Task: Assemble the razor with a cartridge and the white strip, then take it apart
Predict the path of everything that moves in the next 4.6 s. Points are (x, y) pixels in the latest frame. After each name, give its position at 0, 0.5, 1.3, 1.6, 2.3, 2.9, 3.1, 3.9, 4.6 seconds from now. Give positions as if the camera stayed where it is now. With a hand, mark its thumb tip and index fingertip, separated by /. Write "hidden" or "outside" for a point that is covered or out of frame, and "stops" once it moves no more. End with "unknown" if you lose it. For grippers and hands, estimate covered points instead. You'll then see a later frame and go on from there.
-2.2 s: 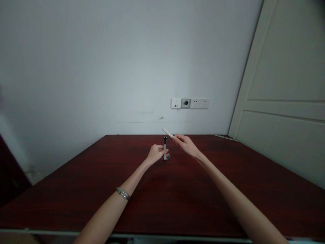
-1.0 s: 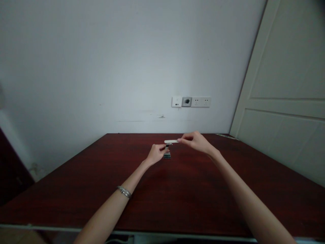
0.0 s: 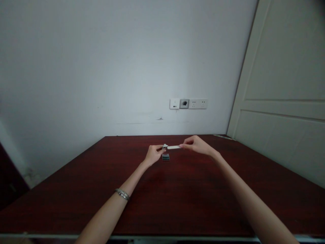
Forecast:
white strip-like brush: (176, 147) (178, 147) (177, 141) (171, 145) (170, 145) (172, 142) (173, 142) (174, 145) (178, 145)
left hand: (165, 150)/(167, 147) (165, 151)/(167, 147) (171, 152)/(171, 152) (172, 152)/(171, 152) (169, 151)/(169, 152) (166, 150)/(166, 151) (165, 150)/(165, 151) (164, 147)/(166, 145) (162, 146)/(164, 143)
right hand: (180, 145)/(185, 150) (182, 145)/(186, 150) (182, 145)/(176, 139) (176, 149)/(172, 142) (178, 151)/(172, 143) (179, 147)/(174, 140) (180, 148)/(175, 140) (181, 149)/(175, 144) (185, 149)/(179, 144)

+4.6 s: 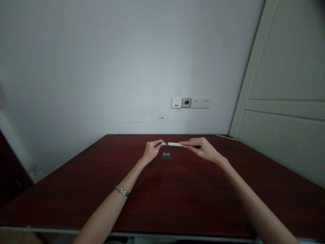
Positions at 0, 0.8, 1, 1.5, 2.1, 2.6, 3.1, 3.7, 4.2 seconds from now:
white strip-like brush: (178, 144) (175, 135) (173, 133) (174, 132) (173, 144) (171, 144) (170, 149) (171, 144) (179, 147)
left hand: (162, 145)/(164, 142) (169, 145)/(168, 149) (169, 145)/(168, 150) (169, 145)/(168, 149) (168, 148)/(167, 149) stops
right hand: (185, 148)/(179, 143) (181, 138)/(176, 135) (178, 135)/(174, 132) (181, 135)/(177, 131) (175, 146)/(172, 154) (173, 148)/(171, 156) (172, 151)/(172, 160) (171, 150)/(170, 157) (178, 146)/(175, 147)

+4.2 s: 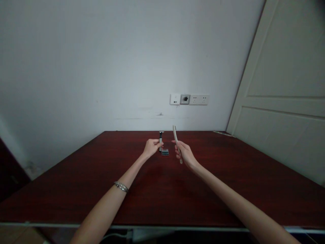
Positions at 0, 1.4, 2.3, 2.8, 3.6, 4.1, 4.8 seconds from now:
white strip-like brush: (177, 144) (178, 161) stops
right hand: (176, 142)/(173, 143) (175, 158)/(176, 159) (165, 150)/(165, 151) (166, 151)/(165, 152) (166, 151)/(166, 152) (166, 151)/(166, 152) (169, 145)/(168, 147)

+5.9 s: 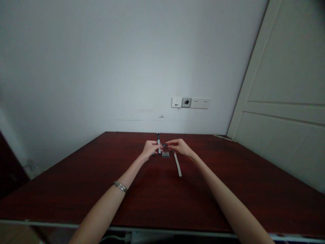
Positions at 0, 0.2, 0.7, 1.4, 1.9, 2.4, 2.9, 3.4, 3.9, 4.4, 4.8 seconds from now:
silver and black razor handle: (159, 144) (159, 144) (157, 141) (163, 146) (164, 148) (164, 147) (164, 148) (164, 148) (165, 149) (165, 149) (161, 146)
razor blade cartridge: (166, 144) (166, 144) (168, 140) (168, 136) (166, 137) (165, 137) (165, 137) (165, 138) (166, 138) (166, 138) (164, 135)
left hand: (162, 146)/(163, 146) (163, 146)/(163, 146) (162, 143)/(160, 143) (168, 151)/(164, 148) (169, 152)/(166, 150) (169, 151)/(166, 149) (169, 151)/(165, 150) (170, 151)/(165, 151) (170, 151)/(166, 152) (170, 150)/(165, 152) (166, 145)/(166, 147)
right hand: (168, 147)/(165, 144) (168, 146)/(165, 144) (171, 141)/(169, 139) (172, 138)/(170, 136) (170, 138)/(168, 136) (169, 139)/(167, 137) (169, 139)/(166, 137) (169, 139)/(167, 138) stops

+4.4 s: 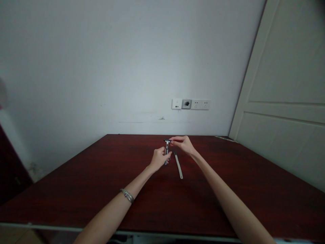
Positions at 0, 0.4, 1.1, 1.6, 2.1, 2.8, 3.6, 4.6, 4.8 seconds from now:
silver and black razor handle: (167, 151) (163, 148) (163, 149) (164, 157) (163, 158) (160, 160) (161, 163) stops
razor blade cartridge: (168, 140) (165, 137) (163, 138) (163, 149) (161, 150) (158, 153) (158, 153) hidden hidden
razor blade cartridge with green strip: (155, 156) (155, 156) (155, 156) (155, 156) (155, 156) (155, 155) (155, 150) (167, 154) (168, 151)
left hand: (172, 153)/(167, 155) (168, 148)/(167, 149) (167, 147)/(168, 151) (155, 148)/(154, 152) (152, 151)/(152, 150) (153, 158)/(155, 150) (155, 153)/(155, 145) (167, 157)/(170, 147) (165, 152)/(165, 141)
right hand: (172, 143)/(169, 141) (172, 140)/(171, 140) (161, 158)/(164, 162) (162, 163)/(164, 165) unknown

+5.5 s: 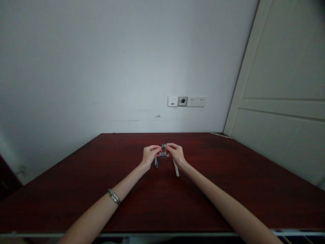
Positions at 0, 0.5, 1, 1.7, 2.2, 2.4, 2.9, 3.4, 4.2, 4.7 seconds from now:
razor blade cartridge with green strip: (163, 147) (162, 146) (162, 149) (163, 153) stops
left hand: (162, 147)/(161, 148) (160, 147)/(160, 147) (160, 150)/(160, 150) (157, 148)/(157, 148) (157, 147)/(157, 148) (156, 145)/(157, 148) (156, 145)/(158, 148) (156, 145)/(157, 148) (160, 153)/(161, 153) (164, 155)/(164, 157)
right hand: (165, 145)/(165, 146) (166, 147)/(166, 141) (166, 150)/(164, 149) (167, 152)/(165, 152) (165, 154)/(164, 154) (165, 154)/(163, 154) (165, 151)/(164, 152) (161, 159)/(161, 153) (166, 160)/(163, 151) (166, 160)/(163, 153)

